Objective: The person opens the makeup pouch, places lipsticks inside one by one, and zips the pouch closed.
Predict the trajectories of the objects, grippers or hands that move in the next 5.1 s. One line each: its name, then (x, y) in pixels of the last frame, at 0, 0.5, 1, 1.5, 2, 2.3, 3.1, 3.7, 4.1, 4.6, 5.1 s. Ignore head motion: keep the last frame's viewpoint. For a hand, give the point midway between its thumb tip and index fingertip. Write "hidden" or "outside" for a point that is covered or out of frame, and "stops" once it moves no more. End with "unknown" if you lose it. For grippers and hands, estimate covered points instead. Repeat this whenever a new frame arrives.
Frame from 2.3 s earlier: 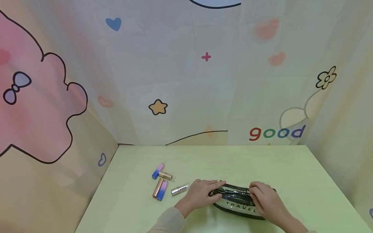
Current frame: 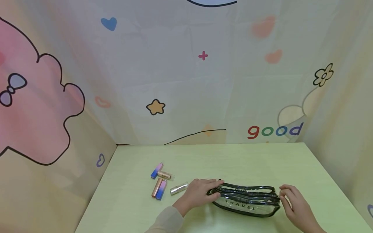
clear TRAVEL makeup pouch with black trim: (245, 199) (245, 200) (245, 200) (244, 199) (246, 199) (247, 199) (241, 197) (241, 197) (239, 196) stops
left hand: (221, 182) (222, 182) (222, 182) (221, 182) (222, 183) (222, 183) (231, 182) stops
right hand: (276, 191) (278, 190) (277, 194) (278, 194) (280, 195) (279, 195) (272, 192) (273, 191) (270, 188) (269, 186) (273, 187)

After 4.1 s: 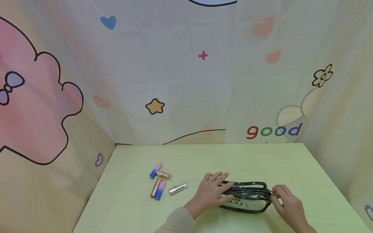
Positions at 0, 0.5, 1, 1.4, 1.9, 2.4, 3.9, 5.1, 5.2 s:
clear TRAVEL makeup pouch with black trim: (238, 196) (235, 194) (235, 195) (235, 194) (234, 194) (234, 194) (233, 193) (230, 190) (230, 191)
left hand: (232, 184) (232, 183) (232, 182) (231, 182) (231, 182) (231, 182) (223, 177) (218, 173) (218, 174)
right hand: (269, 188) (267, 187) (271, 188) (269, 190) (265, 191) (263, 192) (254, 175) (242, 178) (243, 178)

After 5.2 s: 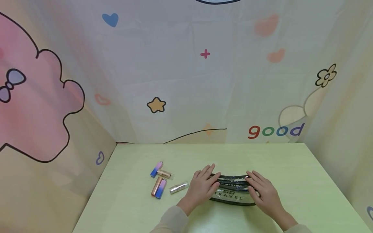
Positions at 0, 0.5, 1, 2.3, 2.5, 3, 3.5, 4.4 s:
left hand: (219, 173) (220, 174) (219, 175) (218, 176) (219, 176) (216, 176) (203, 174) (185, 179)

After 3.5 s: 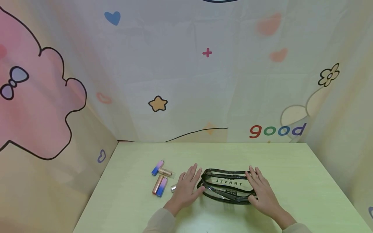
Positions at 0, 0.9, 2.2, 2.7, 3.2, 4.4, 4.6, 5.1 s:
silver lipstick with clear cap: (174, 188) (174, 188) (180, 186) (181, 186) (182, 186) (188, 171) (189, 170) (197, 167)
left hand: (204, 173) (186, 177) (179, 180) (179, 182) (180, 182) (185, 169) (187, 167) (193, 164)

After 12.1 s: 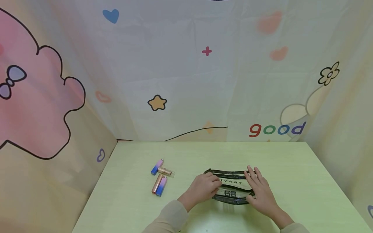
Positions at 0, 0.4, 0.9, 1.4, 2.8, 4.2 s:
silver lipstick with clear cap: (225, 190) (224, 190) (223, 188) (218, 186) stops
left hand: (219, 181) (219, 181) (219, 178) (212, 173) (180, 174) (168, 180)

